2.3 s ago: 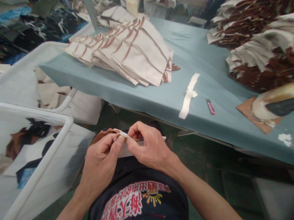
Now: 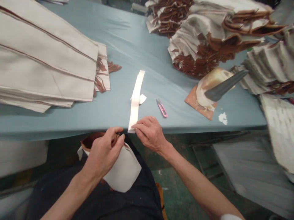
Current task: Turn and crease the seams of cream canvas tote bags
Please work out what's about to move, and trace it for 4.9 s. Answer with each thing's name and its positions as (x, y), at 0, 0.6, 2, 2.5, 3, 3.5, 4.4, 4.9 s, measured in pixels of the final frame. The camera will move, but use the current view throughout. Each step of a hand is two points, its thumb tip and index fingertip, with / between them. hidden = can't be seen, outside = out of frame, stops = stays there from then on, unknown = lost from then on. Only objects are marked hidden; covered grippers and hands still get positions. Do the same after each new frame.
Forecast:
cream canvas tote bag with brown lining: (119, 166) (121, 164) (117, 167) (120, 157) (100, 142) (120, 156) (102, 141) (101, 143)
white tape strip: (136, 101) (136, 101) (139, 96) (140, 77) (141, 62) (121, 50) (133, 43) (97, 21)
left hand: (123, 136)/(123, 132) (127, 132)/(130, 130) (129, 124)/(131, 120) (128, 124)/(132, 115) (129, 126)/(133, 117) (132, 125)/(132, 113) (131, 133)/(134, 121) (133, 126)/(132, 116)
right hand: (135, 128)/(131, 130) (138, 124)/(136, 131) (146, 79)/(145, 87) (142, 49)/(144, 53) (146, 27)/(144, 32) outside (136, 17)/(133, 18) outside

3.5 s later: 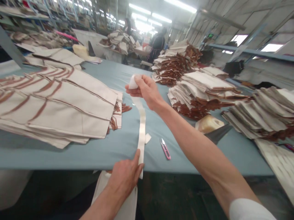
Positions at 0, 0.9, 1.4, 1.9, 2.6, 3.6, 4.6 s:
cream canvas tote bag with brown lining: (122, 207) (104, 181) (104, 185) outside hidden hidden hidden
white tape strip: (136, 100) (143, 90) (123, 82) (76, 198) outside outside hidden
left hand: (138, 164)/(138, 150) (134, 173)/(138, 157) (138, 166)/(138, 153) (125, 166)/(133, 152) unknown
right hand: (133, 73)/(134, 80) (148, 79)/(146, 79) (129, 65)/(129, 70) (72, 208)/(94, 211) outside unknown

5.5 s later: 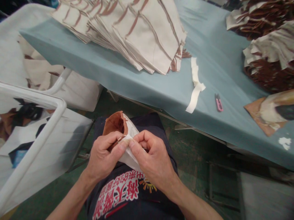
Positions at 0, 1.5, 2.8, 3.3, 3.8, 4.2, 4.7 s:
cream canvas tote bag with brown lining: (125, 137) (127, 153) (146, 151) (147, 150) (145, 152) (148, 150) (140, 153)
white tape strip: (129, 150) (145, 178) (149, 174) (150, 176) (146, 177) (145, 182) (144, 190)
left hand: (127, 140)/(123, 151) (132, 138)/(126, 155) (139, 135)/(132, 153) (141, 136)/(137, 155) (131, 138)/(138, 141) (131, 141)/(144, 142) unknown
right hand: (127, 141)/(132, 150) (127, 156)/(124, 135) (156, 135)/(152, 138) (151, 138)/(156, 139) (145, 141)/(154, 140) (144, 139)/(149, 143) (142, 147)/(143, 152)

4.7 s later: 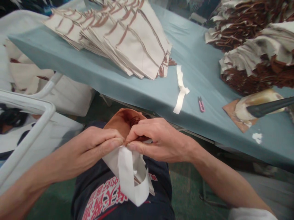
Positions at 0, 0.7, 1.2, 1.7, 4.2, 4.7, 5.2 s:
cream canvas tote bag with brown lining: (126, 150) (129, 149) (123, 166) (120, 164) (101, 152) (76, 118) outside
white tape strip: (129, 182) (123, 196) (129, 210) (102, 202) (137, 136) (103, 96) hidden
right hand: (129, 144)/(129, 149) (124, 158)/(132, 159) (123, 186)/(129, 178) (142, 141)/(137, 143) (117, 155)/(119, 164) (144, 106)/(142, 102) (148, 91)/(148, 95)

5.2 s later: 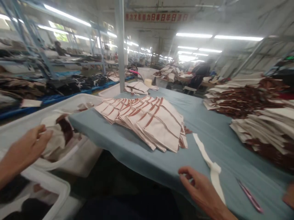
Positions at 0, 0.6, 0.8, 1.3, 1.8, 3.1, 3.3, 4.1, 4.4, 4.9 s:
cream canvas tote bag with brown lining: (165, 125) (167, 124) (170, 127) (179, 126) (190, 205) outside outside outside outside outside
left hand: (54, 124)/(53, 126) (164, 119)/(160, 119) (173, 125)/(168, 128) (184, 120)/(181, 128) (162, 112)/(167, 117) outside outside outside outside outside
right hand: (181, 173)/(178, 174) (167, 124)/(168, 118) (171, 132)/(172, 121) (186, 141)/(183, 130) (204, 216)/(195, 212) unknown

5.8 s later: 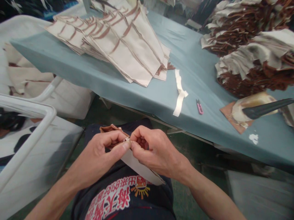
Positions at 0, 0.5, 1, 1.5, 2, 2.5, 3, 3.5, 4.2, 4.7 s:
cream canvas tote bag with brown lining: (132, 158) (131, 154) (124, 148) (125, 151) (125, 150) (128, 149) (131, 152) (137, 156) (136, 158) (135, 160)
left hand: (130, 142)/(128, 154) (126, 141)/(127, 153) (125, 141)/(124, 158) (125, 140)/(130, 157) (123, 138)/(123, 154) (126, 141)/(125, 154) (130, 146)/(129, 157) (132, 149)/(132, 159) (133, 151)/(131, 161) (131, 152)/(126, 162)
right hand: (131, 144)/(134, 148) (130, 144)/(133, 147) (128, 149)/(129, 144) (132, 150)/(132, 144) (130, 154)/(127, 148) (140, 150)/(137, 156) (139, 155)/(140, 155) (138, 149)/(142, 155) (138, 150)/(141, 155) (138, 148)/(139, 152)

